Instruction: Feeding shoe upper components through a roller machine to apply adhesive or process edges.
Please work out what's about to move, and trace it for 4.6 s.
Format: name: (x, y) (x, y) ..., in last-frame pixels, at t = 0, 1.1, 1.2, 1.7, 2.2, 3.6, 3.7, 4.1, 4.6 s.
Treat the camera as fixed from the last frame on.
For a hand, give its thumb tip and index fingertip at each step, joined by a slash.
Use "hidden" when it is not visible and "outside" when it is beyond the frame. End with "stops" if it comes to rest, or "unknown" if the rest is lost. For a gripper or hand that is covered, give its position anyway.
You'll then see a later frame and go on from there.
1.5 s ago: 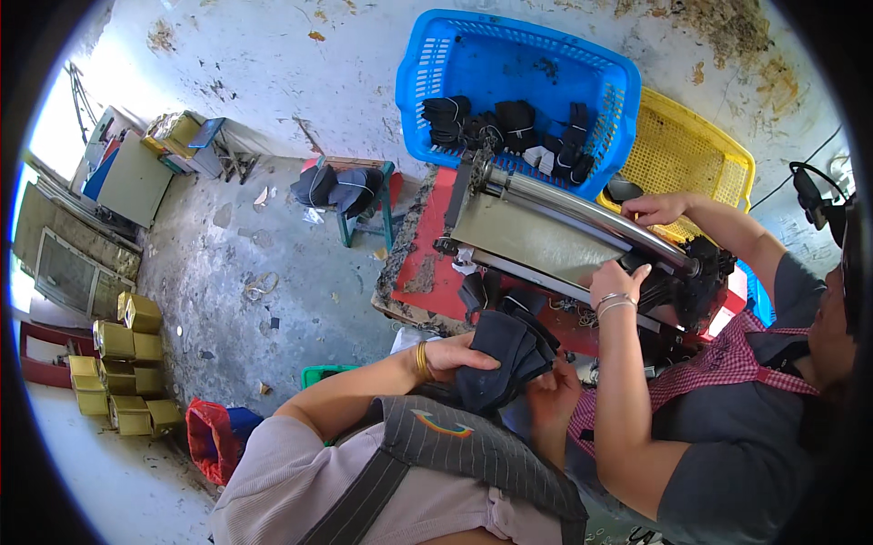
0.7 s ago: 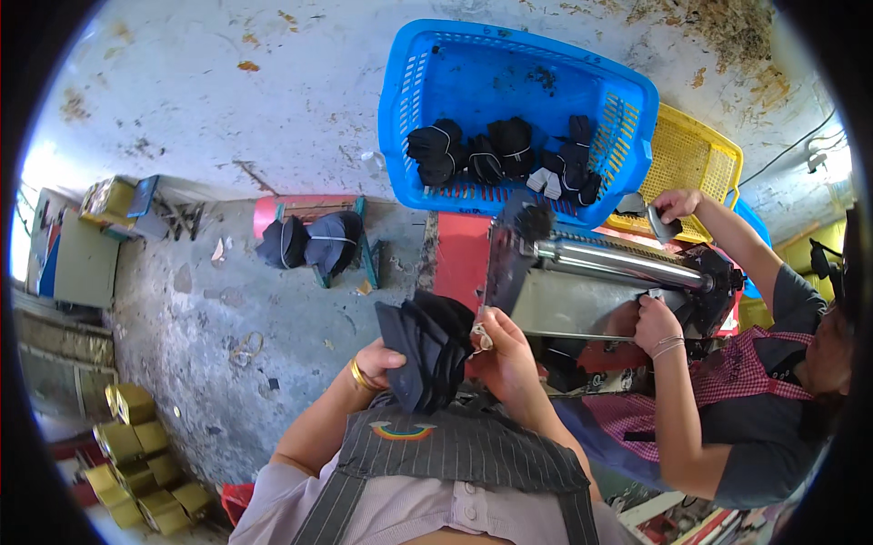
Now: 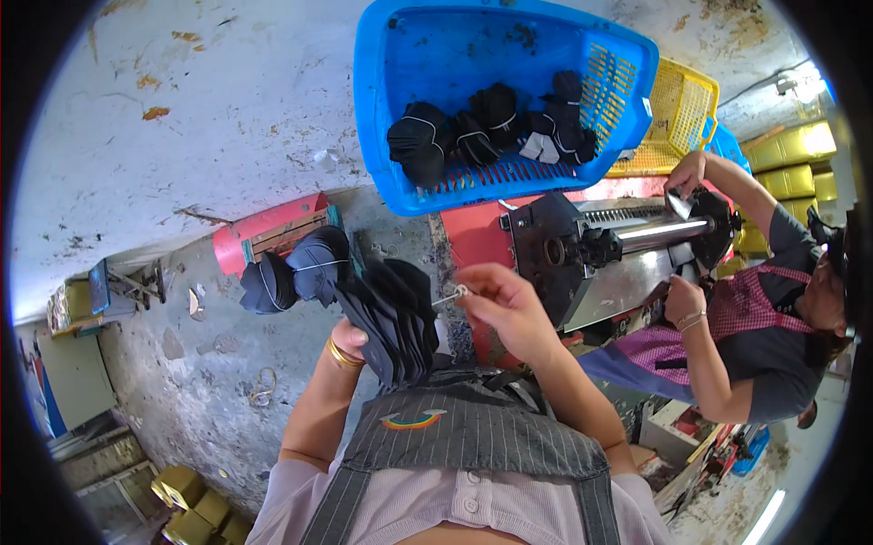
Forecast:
large bundle of black shoe uppers: (390, 322) (424, 310) (424, 311) (417, 324) (422, 323) (388, 327) (384, 326) (380, 334) (386, 309)
pale rubber bands: (456, 293) (483, 294) (488, 295) (477, 326) (482, 327) (446, 322) (444, 322) hidden hidden
left hand: (352, 332)/(401, 291) (386, 322)/(453, 277) (383, 317)/(449, 283) (376, 325)/(439, 301) (381, 325)/(442, 297) (355, 301)/(432, 325) (361, 307)/(423, 328) (344, 324)/(407, 333) (350, 293)/(422, 311)
right hand: (467, 305)/(461, 279) (492, 314)/(493, 275) (493, 318)/(492, 282) (485, 335)/(486, 316) (484, 333)/(493, 311) (463, 337)/(452, 308) (464, 332)/(453, 319) (576, 326)/(571, 322) (494, 351)/(492, 336)

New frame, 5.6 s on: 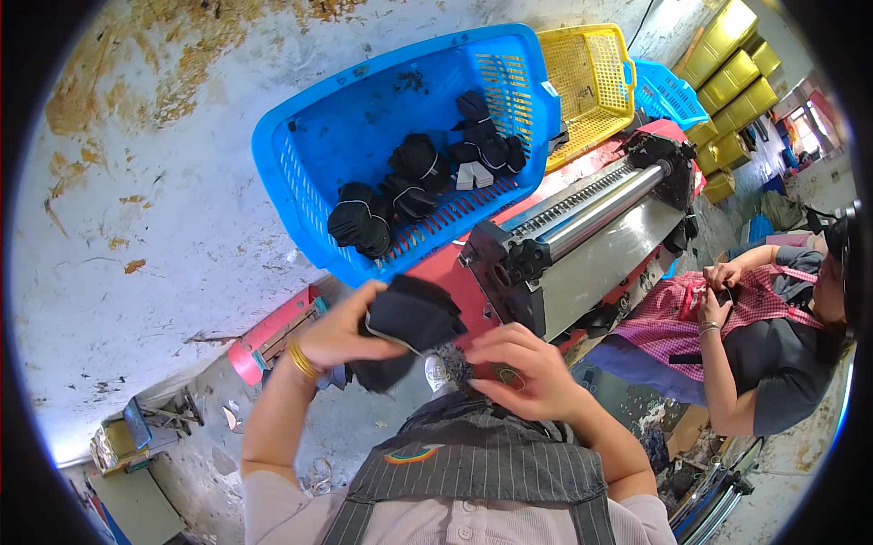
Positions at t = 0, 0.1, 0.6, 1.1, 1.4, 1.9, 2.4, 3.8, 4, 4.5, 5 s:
large bundle of black shoe uppers: (402, 327) (385, 267) (340, 183) (333, 188) stops
thick banded black bundle: (419, 161) (419, 161) (419, 161) (419, 161) (419, 161) (411, 172) (444, 151) (436, 286) stops
black bundle with white tabs: (475, 168) (475, 168) (475, 168) (465, 174) (472, 185) (469, 143) (633, 201) (478, 348) stops
small banded black bundle: (472, 108) (472, 108) (472, 108) (472, 108) (472, 108) (472, 108) (472, 108) (472, 108) (472, 108) (470, 149) (438, 172)
small banded black bundle: (513, 154) (513, 154) (513, 154) (513, 154) (513, 154) (513, 154) (513, 154) (513, 154) (513, 154) (491, 152) (510, 158)
left hand: (403, 338)/(400, 292) (388, 283)/(383, 245) (339, 191)/(330, 168) (424, 208)/(392, 196) (415, 220)/(405, 202) (435, 166)/(435, 156) (436, 185)/(405, 137) (434, 314)/(432, 301) (425, 237)/(417, 222) (474, 170)/(453, 153) (441, 191)/(421, 189)
right hand: (479, 377)/(474, 352) (528, 369)/(523, 347) (556, 184)/(557, 181) (465, 180)/(462, 166) (482, 201)/(472, 185) (467, 155)/(473, 136) (642, 242)/(655, 209) (496, 382)/(499, 378) (577, 357)/(574, 361) (483, 166)/(508, 137) (513, 152)/(531, 143)

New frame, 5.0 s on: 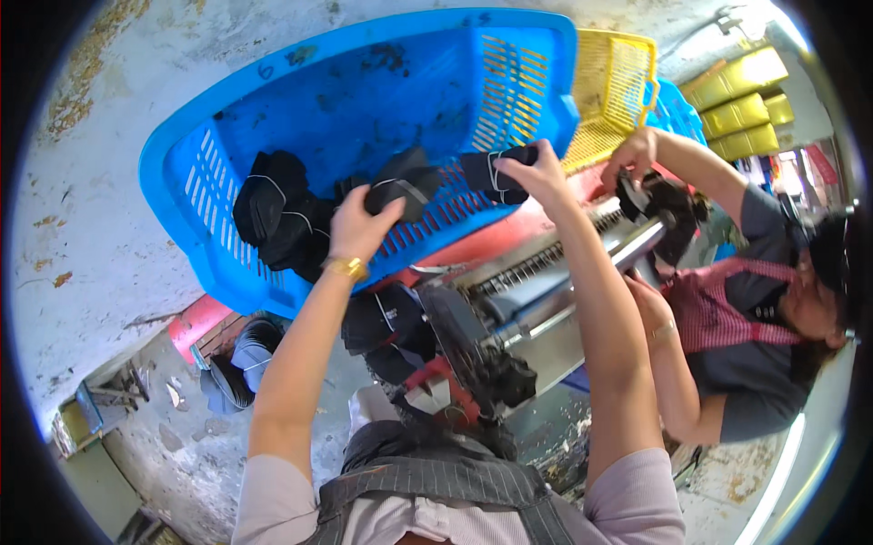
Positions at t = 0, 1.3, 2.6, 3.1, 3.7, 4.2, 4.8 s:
small banded black bundle: (404, 184) (467, 417) (452, 414) stops
small banded black bundle: (498, 173) (519, 428) (498, 404) stops
stack of black fabric pieces: hidden (541, 350) (541, 350) (539, 340) (568, 456) (552, 507) (557, 501)
left hand: (404, 205)/(380, 193) (451, 425)/(456, 406) (483, 444)/(474, 433) (522, 444)/(506, 445) (575, 469)/(568, 435) (568, 509)/(564, 493) (561, 499)/(556, 483)
right hand: (504, 167)/(526, 155) (534, 414)/(525, 408) (499, 409)/(520, 382) (540, 357)/(549, 339) (588, 473)/(599, 455) (566, 494)/(571, 488) (585, 498)/(585, 502)

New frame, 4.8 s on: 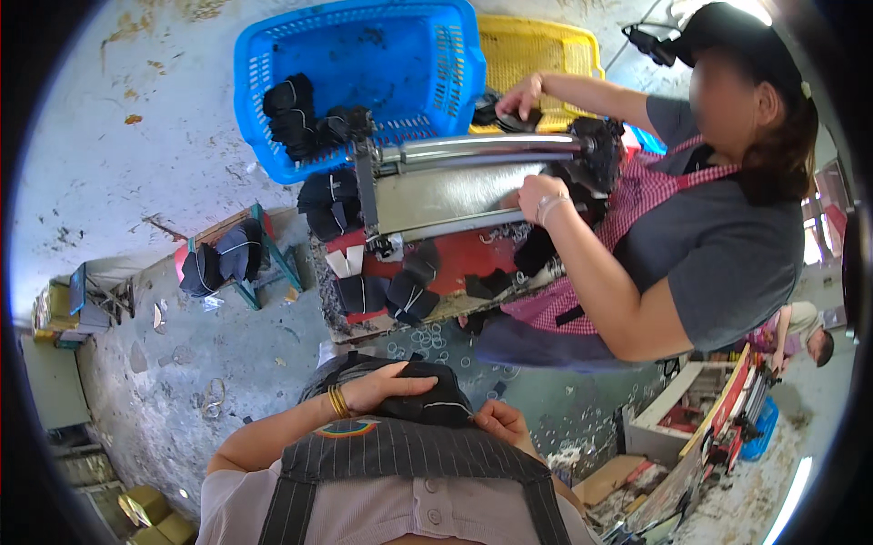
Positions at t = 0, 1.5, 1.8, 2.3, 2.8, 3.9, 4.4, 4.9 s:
stack of black fabric pieces: (430, 398) (469, 275) (471, 270) (472, 272) (477, 271) (406, 201) stops
black fabric pieces with white mark: hidden hidden hidden hidden hidden hidden (423, 197) (417, 149)
left hand: (430, 384)/(439, 383) (397, 206)/(394, 184) (341, 110)/(345, 85) (359, 89)/(341, 87) (360, 89)/(336, 89) (318, 85)/(326, 72) (413, 95)/(413, 98) (415, 154)/(412, 152)
right hand: (474, 417)/(476, 427) (471, 284)/(482, 284) (473, 281)/(476, 279) (472, 282)/(480, 279) (471, 281)/(482, 278) (431, 234)/(440, 230) (447, 204)/(446, 210) (429, 216)/(447, 220)

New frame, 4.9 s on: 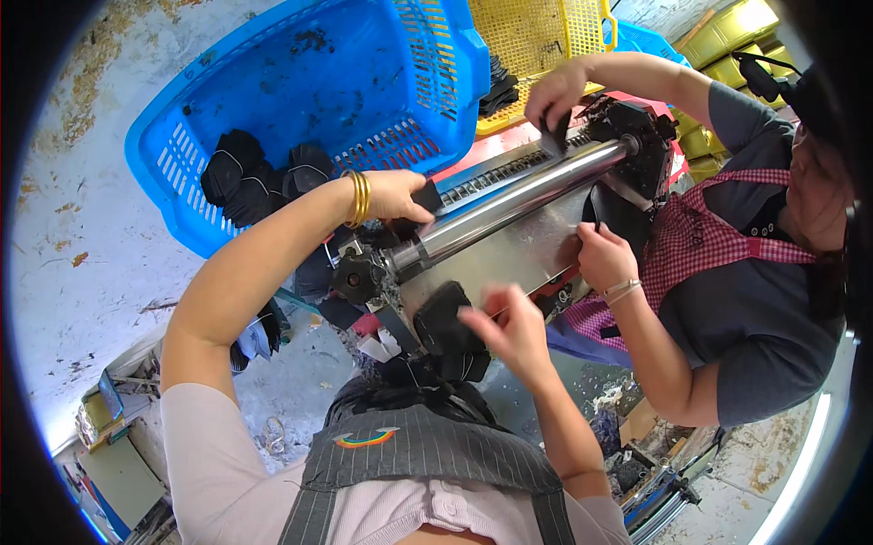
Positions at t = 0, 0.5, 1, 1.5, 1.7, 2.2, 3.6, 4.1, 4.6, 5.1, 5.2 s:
black fabric pieces with white mark: (427, 199) (426, 192) (418, 170) (412, 197) (416, 171) (415, 178) (424, 211) (426, 215) (428, 202) (414, 178) (418, 189)
left hand: (429, 212)/(421, 201) (435, 189)/(440, 188) (414, 178)/(423, 153) (422, 197)/(424, 188) (424, 172)/(429, 148) (425, 177)/(429, 163) (436, 201)/(439, 197) (437, 209)/(440, 204) (438, 194)/(443, 194) (427, 173)/(434, 159) (430, 184)/(438, 177)
right hand: (473, 305)/(492, 299) (487, 287)/(481, 295) (493, 325)/(500, 323) (473, 333)/(490, 327) (501, 320)/(498, 323) (488, 329)/(497, 326) (466, 337)/(492, 329) (474, 287)/(480, 291) (486, 286)/(482, 292) (495, 322)/(496, 317) (497, 311)/(492, 311)

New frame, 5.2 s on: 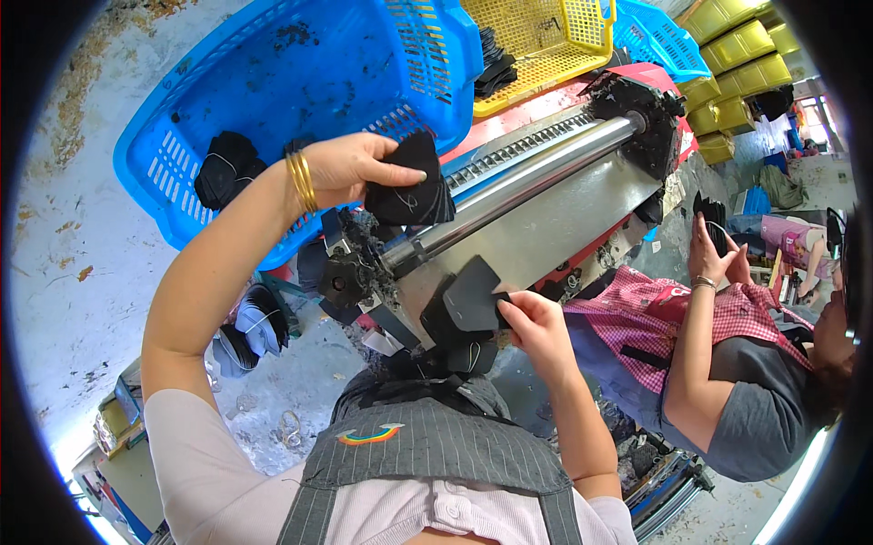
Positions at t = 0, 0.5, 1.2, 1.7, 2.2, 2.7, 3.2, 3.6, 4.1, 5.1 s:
stack of black fabric pieces: (445, 317) (445, 317) (459, 303) hidden hidden hidden hidden hidden hidden hidden
black fabric pieces with white mark: (409, 181) (406, 180) (404, 174) (413, 204) (366, 107) (390, 116) stops
stack of black fabric pieces: hidden hidden hidden hidden (524, 310) (532, 327) (562, 356) (453, 308) stops
single black fabric piece: hidden hidden hidden hidden hidden hidden hidden hidden (457, 271) (420, 194)
left hand: (421, 176)/(431, 167) (419, 172)/(423, 163) (416, 168)/(423, 155) (425, 189)/(429, 194) (358, 107)/(353, 87) (359, 129)/(369, 107) (288, 164)/(284, 171) (304, 132)/(294, 154) (429, 165)/(421, 167) (428, 196)/(430, 190)
right hand: (500, 304)/(494, 303) (480, 330)/(496, 320) (486, 322)/(493, 312) (511, 285)/(515, 286) (515, 324)/(535, 305) (518, 335)/(547, 316) (558, 373)/(571, 344) (467, 328)/(491, 309) (491, 275)/(487, 279) (482, 325)/(495, 318)

